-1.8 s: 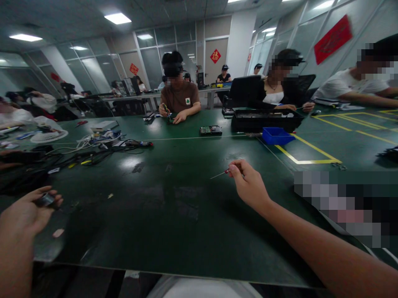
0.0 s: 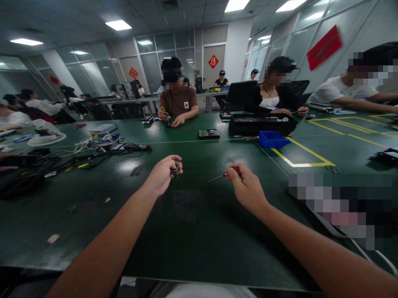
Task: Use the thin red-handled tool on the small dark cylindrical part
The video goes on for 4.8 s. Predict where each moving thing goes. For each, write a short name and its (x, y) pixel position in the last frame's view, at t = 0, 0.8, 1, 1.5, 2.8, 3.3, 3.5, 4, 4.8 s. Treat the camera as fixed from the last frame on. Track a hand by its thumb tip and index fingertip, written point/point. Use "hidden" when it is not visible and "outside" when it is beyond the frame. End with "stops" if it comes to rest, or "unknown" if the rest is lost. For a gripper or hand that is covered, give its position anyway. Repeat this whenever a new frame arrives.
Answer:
small dark cylindrical motor: (175, 170) (196, 181) (199, 181) stops
left hand: (177, 169)/(180, 160) (202, 187)/(206, 176) (204, 187)/(206, 177) (204, 187)/(206, 178) (206, 187)/(207, 176) (205, 188)/(206, 178) (204, 188)/(206, 178) (204, 187)/(206, 177) (206, 187)/(208, 175)
right hand: (229, 169)/(226, 171) (227, 172)/(223, 170) (225, 173)/(222, 170) (223, 178)/(218, 179) (229, 169)/(225, 174) (226, 176)/(220, 174) (226, 172)/(219, 177) (223, 175)/(222, 173) (228, 169)/(225, 172)

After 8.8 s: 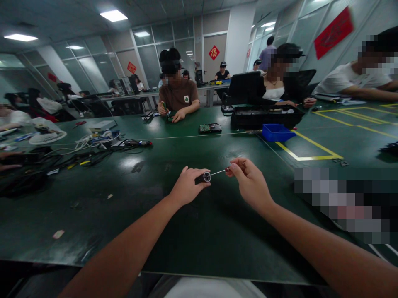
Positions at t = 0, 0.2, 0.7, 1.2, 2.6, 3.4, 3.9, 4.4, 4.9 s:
small dark cylindrical motor: (203, 178) (202, 176) (203, 176) (202, 177) (201, 175) (202, 175) (202, 176) (201, 176) (197, 171)
left hand: (209, 183)/(211, 172) (207, 181)/(210, 170) (209, 183)/(210, 171) (208, 183)/(210, 172) (206, 179)/(208, 168) (207, 180)/(208, 169) (207, 182)/(208, 170) (207, 182)/(207, 172) (202, 175)/(201, 165)
right hand: (231, 164)/(230, 164) (234, 159)/(232, 167) (232, 162)/(229, 165) (228, 166)/(225, 172) (226, 170)/(225, 169) (225, 170)/(225, 170) (232, 167)/(231, 167) (229, 169)/(229, 169) (228, 169)/(228, 170)

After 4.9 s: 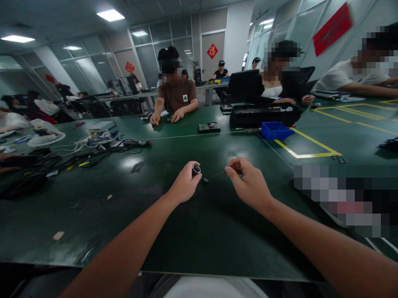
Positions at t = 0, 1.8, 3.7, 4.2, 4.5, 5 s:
thin red-handled screwdriver: (227, 171) (223, 173) stops
small dark cylindrical motor: (196, 171) hidden hidden hidden (68, 190) (162, 169)
right hand: (227, 168)/(227, 169) (224, 170)/(223, 170) stops

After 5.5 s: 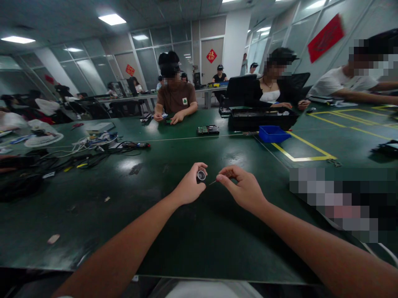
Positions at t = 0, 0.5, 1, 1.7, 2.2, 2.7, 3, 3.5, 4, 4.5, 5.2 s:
thin red-handled screwdriver: (218, 180) (221, 173) (221, 174) (223, 176) (226, 171) (220, 174) (221, 173) (224, 172) (224, 174) (225, 174) (232, 166)
small dark cylindrical motor: (201, 175) (200, 177) (201, 178) (201, 179) (201, 177) (200, 177) (199, 177) (200, 178) (200, 179) (200, 178) (215, 195)
left hand: (202, 184)/(207, 168) (205, 182)/(207, 170) (206, 184)/(209, 173) (206, 184)/(209, 173) (206, 183)/(209, 172) (205, 182)/(207, 171) (204, 181)/(207, 170) (204, 182)/(207, 170) (205, 184)/(208, 173) (204, 183)/(206, 171) (226, 201)/(223, 190)
right hand: (217, 176)/(218, 176) (225, 170)/(223, 168) (224, 174)/(220, 171) (226, 170)/(223, 167) (231, 160)/(228, 167) (222, 172)/(220, 171) (224, 171)/(221, 171) (227, 168)/(224, 169) (227, 170)/(224, 171) (227, 169)/(225, 171) (237, 164)/(234, 164)

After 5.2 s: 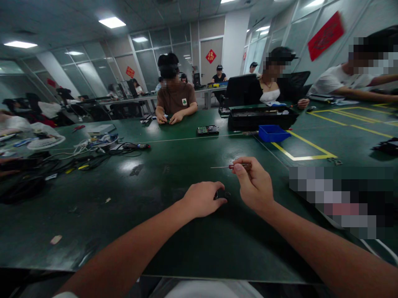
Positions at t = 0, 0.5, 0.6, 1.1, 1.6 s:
small dark cylindrical motor: (215, 195) (221, 194) (221, 195) (210, 184) (167, 172)
left hand: (226, 201)/(224, 190) (230, 200)/(229, 194) (229, 200)/(228, 194) (219, 185)/(222, 184) (179, 172)/(179, 170)
right hand: (236, 165)/(233, 164) (234, 166)/(231, 165) (233, 166)/(230, 165) (232, 166)/(230, 165) (229, 168)/(226, 168)

